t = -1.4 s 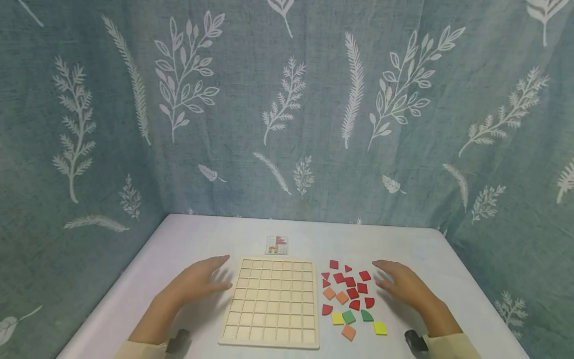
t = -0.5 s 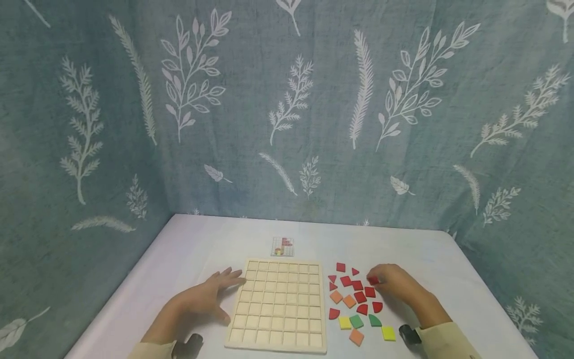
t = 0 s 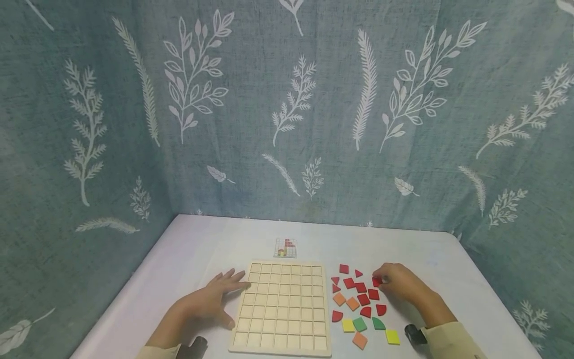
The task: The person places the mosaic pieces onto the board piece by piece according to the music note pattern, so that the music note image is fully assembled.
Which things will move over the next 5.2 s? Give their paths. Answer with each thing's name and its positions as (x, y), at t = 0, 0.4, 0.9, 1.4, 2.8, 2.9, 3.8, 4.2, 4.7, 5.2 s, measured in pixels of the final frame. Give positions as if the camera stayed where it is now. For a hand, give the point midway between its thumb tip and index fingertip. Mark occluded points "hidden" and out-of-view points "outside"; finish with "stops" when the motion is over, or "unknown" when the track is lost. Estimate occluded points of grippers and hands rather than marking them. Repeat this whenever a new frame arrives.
red square tile: (377, 282) (373, 276) (361, 271) (335, 266) (288, 267) stops
right hand: (368, 284) (364, 280) (352, 273) (324, 269) (279, 266) (279, 267) (277, 270) (277, 272) (276, 271) (302, 261)

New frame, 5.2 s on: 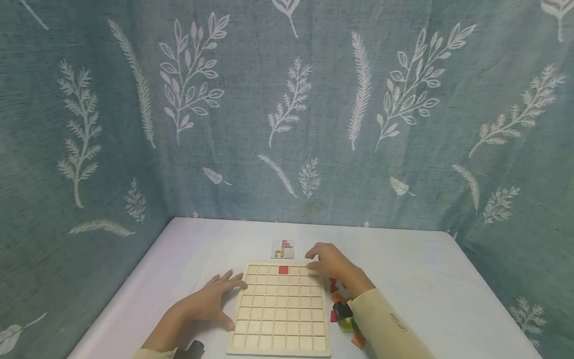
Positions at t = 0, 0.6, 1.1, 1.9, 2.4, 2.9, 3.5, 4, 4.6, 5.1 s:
red triangle tile: hidden hidden (356, 268) (355, 268) (336, 265) (315, 263) (302, 268) stops
right hand: (299, 261) (333, 265) (343, 272) (343, 273) (324, 269) (304, 268) (292, 265) (294, 271) (295, 270) (290, 267)

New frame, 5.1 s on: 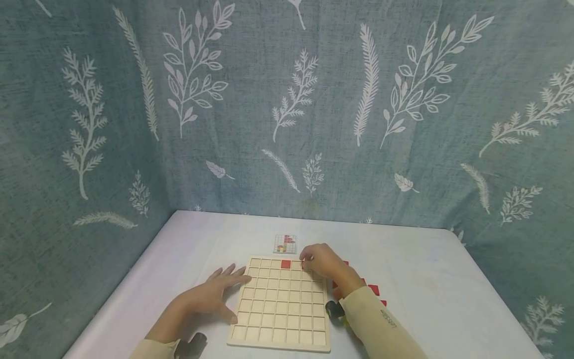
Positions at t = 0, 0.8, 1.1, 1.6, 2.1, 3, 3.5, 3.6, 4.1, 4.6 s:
right hand: (293, 263) (289, 264) (287, 263) (288, 263) (286, 265) (320, 264) (337, 270) (339, 271) (340, 277) (338, 277)

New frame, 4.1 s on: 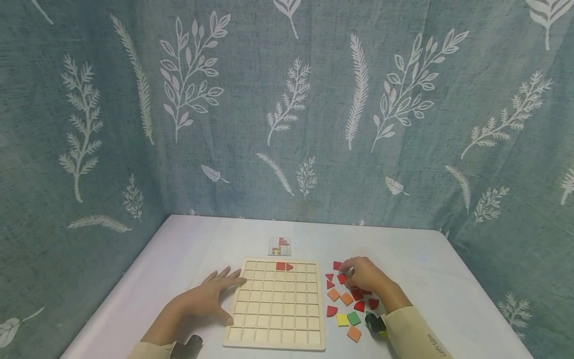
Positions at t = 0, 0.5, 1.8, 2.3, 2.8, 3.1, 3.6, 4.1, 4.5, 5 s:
red square tile: (343, 278) (342, 275) (305, 271) (294, 272) (284, 274) (281, 274) stops
right hand: (333, 277) (332, 276) (296, 272) (285, 273) (276, 275) (274, 275) stops

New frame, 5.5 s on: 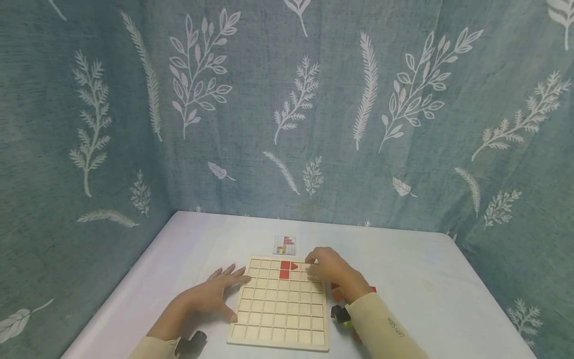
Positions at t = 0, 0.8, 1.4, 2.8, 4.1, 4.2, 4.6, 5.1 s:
red square tile: (342, 266) (343, 267) (341, 267) (299, 274) stops
right hand: (300, 266) (334, 267) (333, 268) (292, 275) (285, 275) (285, 275) (286, 279) (290, 279)

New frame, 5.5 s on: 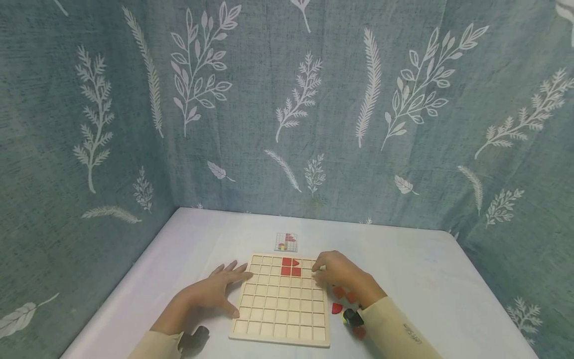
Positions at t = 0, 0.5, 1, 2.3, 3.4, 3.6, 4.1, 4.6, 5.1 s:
red triangle tile: hidden hidden (336, 274) (313, 269) (305, 271) stops
right hand: (306, 275) (322, 280) (325, 280) (304, 274) (296, 273) (296, 273) (297, 273) (297, 272) (311, 269)

